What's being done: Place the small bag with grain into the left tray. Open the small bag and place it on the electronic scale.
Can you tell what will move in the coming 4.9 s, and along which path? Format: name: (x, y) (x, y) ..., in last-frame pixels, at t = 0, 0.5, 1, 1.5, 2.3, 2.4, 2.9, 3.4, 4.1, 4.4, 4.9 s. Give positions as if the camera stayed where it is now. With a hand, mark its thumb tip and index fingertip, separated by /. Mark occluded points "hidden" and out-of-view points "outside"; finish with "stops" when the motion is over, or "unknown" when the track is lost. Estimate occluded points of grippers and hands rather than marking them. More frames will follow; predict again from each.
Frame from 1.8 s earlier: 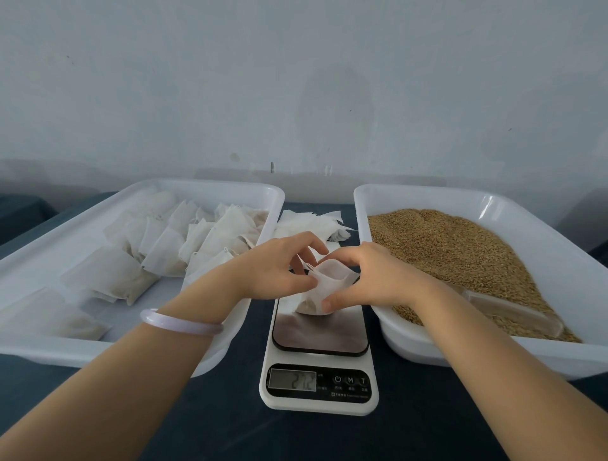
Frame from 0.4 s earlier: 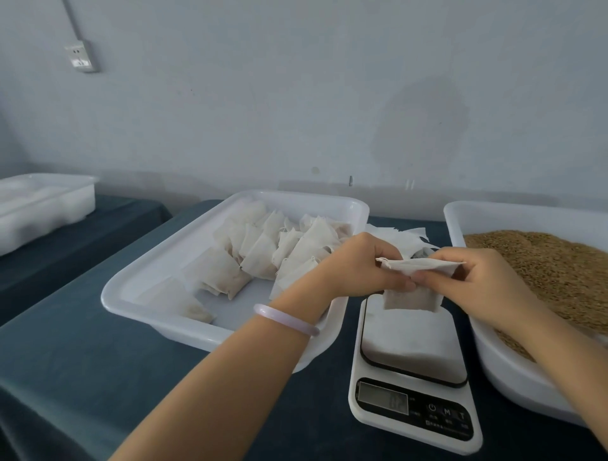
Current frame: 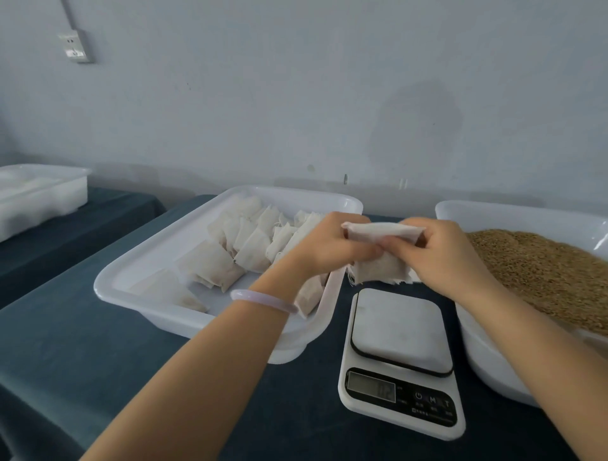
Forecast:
small white grain-filled bag: (380, 252) (303, 248) (250, 277) (241, 267) stops
small white drawstring bag: hidden hidden hidden hidden hidden hidden (382, 266) (435, 239) (422, 242) (409, 245) (405, 250)
left hand: (377, 254)/(367, 250) (295, 254)/(299, 254) (235, 269)/(238, 268) (218, 263)/(224, 264) (353, 205)/(357, 209) (382, 223)/(385, 229) (381, 243)/(384, 243) (429, 219)/(432, 218) (408, 206)/(419, 223) (415, 239)/(406, 244) (423, 248)/(404, 246)
right hand: (377, 235)/(386, 251) (317, 242)/(321, 210) (258, 272)/(257, 269) (255, 286)/(247, 276) (374, 267)/(381, 260) (375, 270)/(382, 264) (383, 259)/(381, 263) (438, 230)/(433, 223) (428, 234)/(423, 230) (446, 223)/(447, 208) (430, 237)/(425, 234)

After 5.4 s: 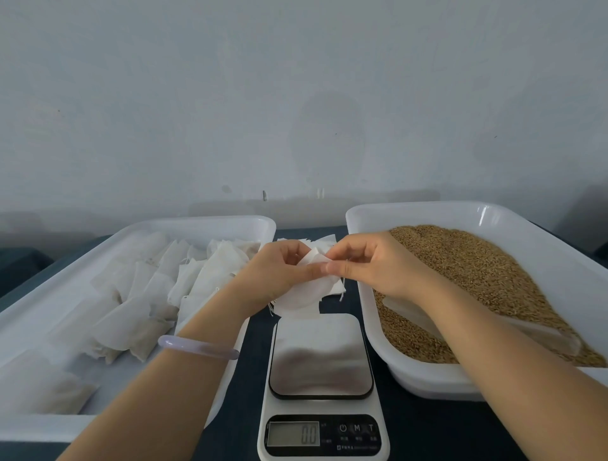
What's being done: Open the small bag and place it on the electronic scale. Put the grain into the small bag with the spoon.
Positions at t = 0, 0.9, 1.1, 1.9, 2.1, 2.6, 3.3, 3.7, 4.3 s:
small white drawstring bag: (308, 278) (317, 267) (305, 288) (302, 316) (306, 318) (309, 306) (313, 308) (314, 305) (407, 271)
clear plastic scoop: (454, 322) (454, 322) (454, 322) (454, 322) (454, 322) (454, 322) (465, 305) (469, 330) (493, 286)
left hand: (337, 268)/(319, 267) (327, 261)/(334, 255) (331, 288)/(334, 262) (328, 335)/(341, 321) (321, 341)/(336, 324) (320, 335)/(332, 322) (330, 339)/(330, 328) (338, 329)/(331, 320) (426, 275)/(417, 258)
right hand: (321, 268)/(317, 260) (330, 248)/(326, 259) (321, 278)/(317, 287) (318, 316)/(300, 299) (323, 323)/(299, 297) (405, 270)/(402, 266) (489, 297)/(473, 281) (483, 322)/(468, 304) (507, 282)/(501, 264)

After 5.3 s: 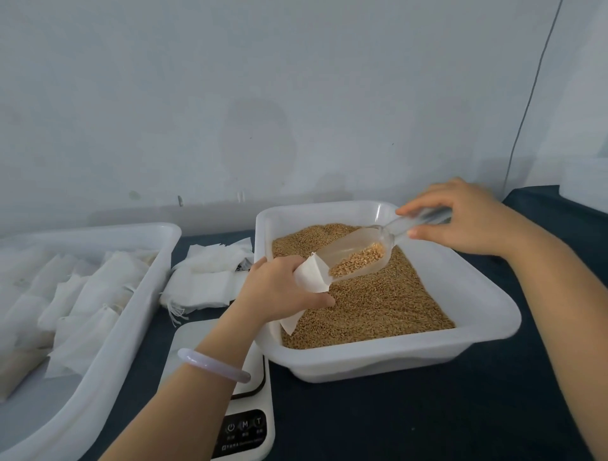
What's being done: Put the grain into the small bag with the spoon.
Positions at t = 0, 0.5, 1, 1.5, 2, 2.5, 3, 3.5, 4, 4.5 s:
clear plastic scoop: (372, 245) (358, 227) (352, 220) (392, 257) (369, 264) (362, 228) (354, 225) (352, 223) (351, 227) (352, 232)
left hand: (336, 296)/(310, 280) (328, 295)/(308, 278) (322, 281)/(310, 269) (317, 276)/(303, 273) (316, 277)/(304, 272) (316, 276)/(306, 268) (320, 278)/(303, 270) (320, 278)/(302, 272) stops
right hand: (403, 229)/(391, 209) (390, 205)/(374, 184) (389, 197)/(374, 174) (417, 238)/(407, 223) (395, 256)/(389, 243) (402, 219)/(392, 202) (394, 206)/(381, 185) (393, 203)/(379, 182) (392, 207)/(378, 184) (391, 217)/(377, 198)

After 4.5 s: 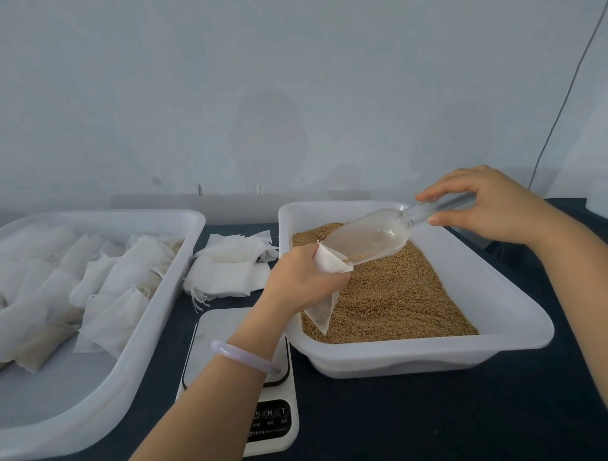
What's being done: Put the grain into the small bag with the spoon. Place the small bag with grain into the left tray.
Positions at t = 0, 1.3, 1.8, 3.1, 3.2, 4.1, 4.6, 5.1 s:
small white drawstring bag: (328, 285) (280, 253) (231, 294) (239, 324) (239, 324) (235, 318) stops
clear plastic scoop: (386, 231) (369, 301) stops
left hand: (346, 274)/(327, 271) (286, 216)/(327, 217) (245, 236)/(260, 231) (236, 336)/(226, 327) (236, 334)/(225, 327) (245, 325)/(241, 297) (245, 325)/(239, 301) (236, 320)/(243, 287)
right hand: (425, 219)/(414, 198) (314, 271)/(295, 249) (216, 297)/(220, 295) (237, 337)/(257, 317) (237, 338)/(257, 318) (231, 330)/(236, 299) (229, 333)/(236, 303) (236, 285)/(233, 291)

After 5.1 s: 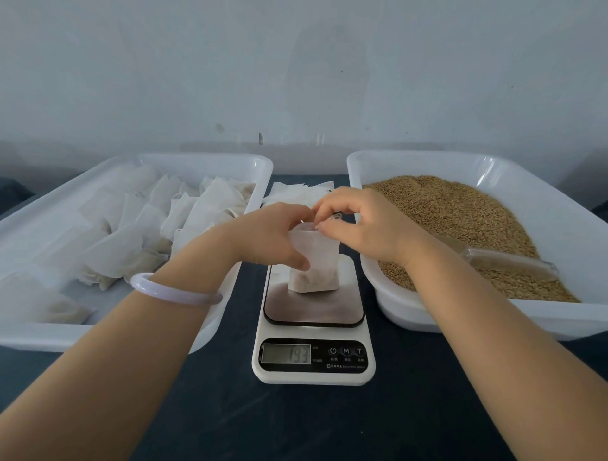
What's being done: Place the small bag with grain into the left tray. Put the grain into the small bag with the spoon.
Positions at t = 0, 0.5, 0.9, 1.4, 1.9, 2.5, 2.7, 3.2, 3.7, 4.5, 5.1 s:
small white drawstring bag: (314, 259) (313, 232) (316, 222) (319, 222) (317, 226) (313, 222) (312, 222) (314, 221) (313, 209) (417, 218) (409, 223)
clear plastic scoop: (462, 256) (462, 256) (462, 256) (462, 256) (462, 256) (455, 236) (455, 225) (442, 260) (464, 243) (537, 194) (529, 178)
left hand: (313, 261)/(320, 230) (332, 253)/(340, 220) (317, 261)/(338, 237) (321, 267)/(338, 239) (315, 274)/(330, 256) (318, 268)/(328, 252) (319, 267)/(327, 252) (319, 268)/(328, 252) (326, 253)/(338, 226) (415, 233)/(415, 209) (405, 237)/(404, 214)
right hand: (316, 226)/(314, 232) (313, 208)/(318, 215) (330, 183)/(323, 197) (337, 202)/(327, 207) (386, 197)/(378, 194) (484, 237)/(473, 226) (491, 220)/(476, 210) (467, 259)/(452, 247) (500, 243)/(483, 227) (599, 180)/(572, 166) (591, 140)/(555, 125)

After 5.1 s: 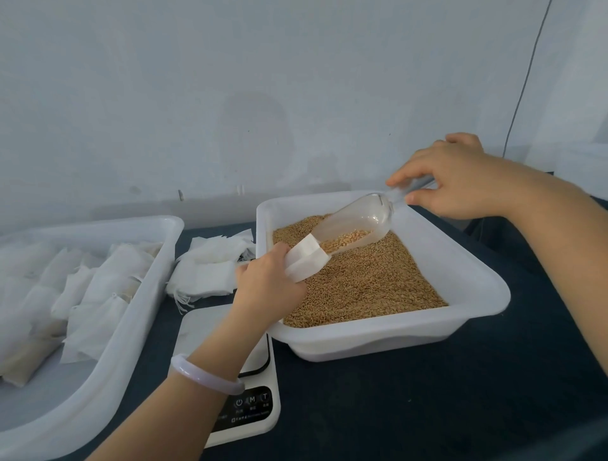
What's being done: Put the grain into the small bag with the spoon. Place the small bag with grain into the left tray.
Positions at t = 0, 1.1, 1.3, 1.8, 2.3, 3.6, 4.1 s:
small white drawstring bag: (300, 263) (299, 260) (298, 260) (279, 250) (281, 255) (308, 261) (276, 260)
clear plastic scoop: (371, 218) (365, 212) (370, 212) (357, 268) (350, 283) stops
left hand: (299, 277)/(294, 257) (302, 275)/(293, 261) (302, 274)/(293, 260) (297, 253)/(294, 261) (295, 251)/(304, 263) (323, 261)/(313, 270) (286, 255)/(291, 247)
right hand: (403, 185)/(382, 176) (404, 189)/(384, 174) (408, 193)/(389, 179) (380, 265)/(370, 252) (366, 289)/(364, 272) (358, 266)/(346, 251) (280, 236)/(279, 235)

